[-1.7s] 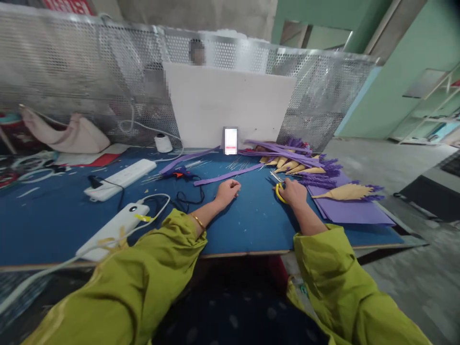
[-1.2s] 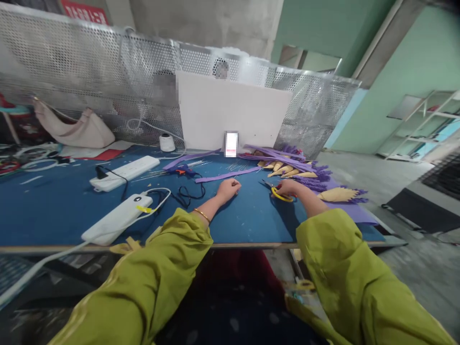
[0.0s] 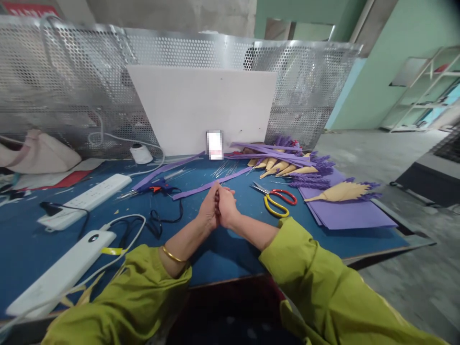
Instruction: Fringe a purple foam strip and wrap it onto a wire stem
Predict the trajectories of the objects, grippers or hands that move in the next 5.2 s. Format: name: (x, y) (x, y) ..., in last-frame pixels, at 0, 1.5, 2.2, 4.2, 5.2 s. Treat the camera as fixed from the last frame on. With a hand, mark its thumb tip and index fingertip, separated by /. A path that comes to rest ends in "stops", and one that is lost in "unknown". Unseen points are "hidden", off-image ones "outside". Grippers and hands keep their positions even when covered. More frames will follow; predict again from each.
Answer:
fringed purple foam strip: (213, 184) (213, 184) (223, 195) (196, 233) (207, 226)
blue hot glue gun: (158, 186) (158, 186) (158, 186) (208, 164) (251, 163)
left hand: (218, 181)/(228, 190) (214, 184)/(217, 185) (224, 194)/(225, 197) (211, 183)/(216, 185) (226, 194)/(226, 193)
right hand: (217, 185)/(218, 195) (194, 213)/(195, 189) (226, 181)/(228, 188) (205, 172)/(209, 174) (250, 171)/(253, 174)

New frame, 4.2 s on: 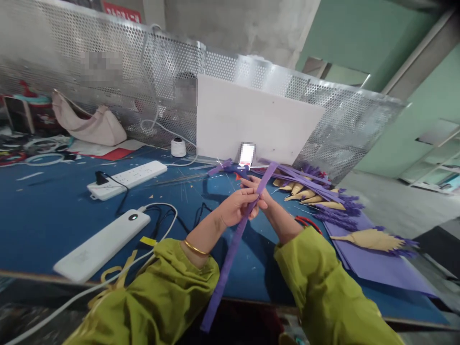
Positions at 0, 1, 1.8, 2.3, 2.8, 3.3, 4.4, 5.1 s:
blue hot glue gun: (239, 172) (298, 187) (302, 188) (298, 188) (296, 189) (297, 189) (292, 191) (298, 186)
bundle of thin wires: (180, 179) (180, 179) (180, 179) (191, 182) (203, 184) stops
left hand: (261, 196)/(262, 198) (258, 207)/(258, 206) (230, 201)/(231, 201) (197, 187)/(197, 189) (195, 181)/(189, 176) (223, 197)/(218, 192) (224, 189)/(222, 190) (252, 198)/(244, 200)
right hand: (242, 181)/(244, 183) (288, 192)/(288, 195) (290, 192)/(291, 195) (288, 193)/(288, 196) (287, 193)/(287, 195) (287, 193)/(287, 196) (284, 195)/(284, 197) (289, 192)/(289, 193)

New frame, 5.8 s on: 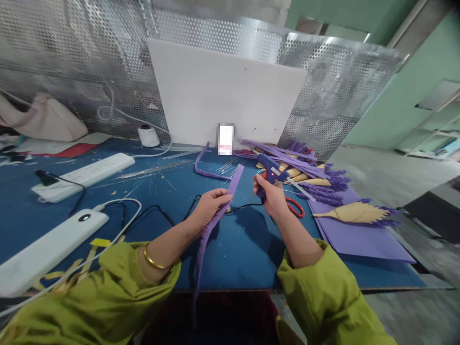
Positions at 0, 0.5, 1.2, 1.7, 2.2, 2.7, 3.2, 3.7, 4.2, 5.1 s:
fringed purple foam strip: (205, 237) (210, 245) (190, 238) stops
blue hot glue gun: (269, 170) (264, 173) (252, 182) (246, 190) (247, 190) (247, 190) (247, 190) (245, 190) stops
left hand: (236, 196)/(231, 201) (245, 213)/(243, 215) (225, 187)/(226, 188) (220, 183)/(222, 180) (221, 184)/(222, 181) (221, 184)/(223, 181) (221, 184)/(222, 181) (220, 184)/(221, 180) (220, 184)/(220, 179) (217, 181)/(217, 177)
right hand: (256, 175)/(256, 179) (250, 181)/(251, 180) (245, 186)/(243, 191) (236, 196)/(241, 201) (236, 195)/(242, 202) (236, 196)/(242, 201) (236, 197)/(243, 202) (236, 197)/(242, 203) (235, 197)/(242, 207) (233, 199)/(242, 206)

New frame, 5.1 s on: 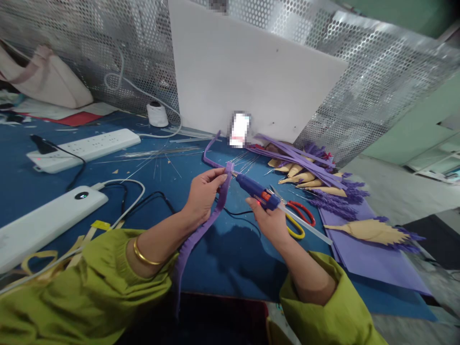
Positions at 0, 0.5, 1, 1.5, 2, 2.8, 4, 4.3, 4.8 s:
blue hot glue gun: (257, 192) (255, 192) (255, 193) (258, 192) (267, 184) (256, 194) stops
thin wire stem: hidden hidden hidden hidden hidden hidden (241, 168) (256, 155) (308, 161)
right hand: (246, 198)/(254, 207) (246, 200)/(252, 207) (244, 199)/(248, 204) (247, 197)/(251, 204) (258, 186)/(256, 195) (263, 190)/(270, 200) (251, 164)/(251, 166) (263, 154)/(262, 154) (317, 158)/(308, 148)

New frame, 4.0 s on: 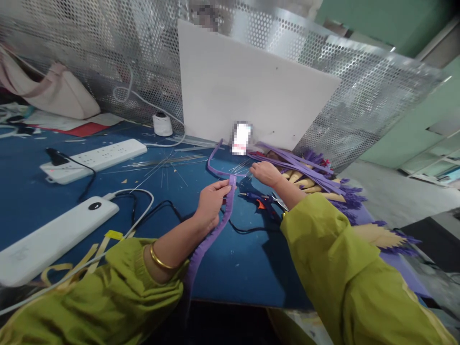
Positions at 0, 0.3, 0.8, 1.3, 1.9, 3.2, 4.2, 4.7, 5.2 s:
fringed purple foam strip: (205, 245) (203, 248) (206, 247) (205, 246) (206, 255) (215, 263) (217, 261) (216, 261) (213, 262)
thin wire stem: (244, 175) (259, 163) (311, 171) (265, 196) (257, 201) (268, 203) (265, 200) (263, 201) (259, 204)
left hand: (234, 187)/(235, 182) (236, 187)/(237, 184) (239, 189)/(237, 185) (238, 188)/(236, 182) (234, 185)/(234, 180) (255, 205)/(257, 201) (247, 190)/(246, 192) (246, 192)/(244, 191) (243, 190)/(243, 195)
right hand: (254, 172)/(254, 174) (266, 162)/(264, 162) (319, 169)/(311, 159) (271, 192)/(267, 193) (262, 209)/(263, 214) (263, 196)/(258, 196) (272, 201)/(264, 202) (269, 204)/(259, 202) (264, 207)/(255, 204)

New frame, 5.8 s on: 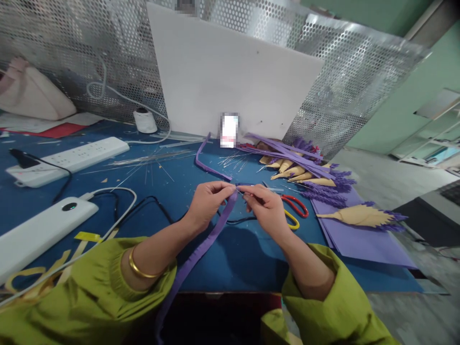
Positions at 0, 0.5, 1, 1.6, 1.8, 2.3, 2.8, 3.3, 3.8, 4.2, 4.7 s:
fringed purple foam strip: (201, 251) (209, 259) (208, 260) (208, 259) (208, 258) (207, 258) (208, 257) (208, 258) (211, 261) (211, 262) (208, 259)

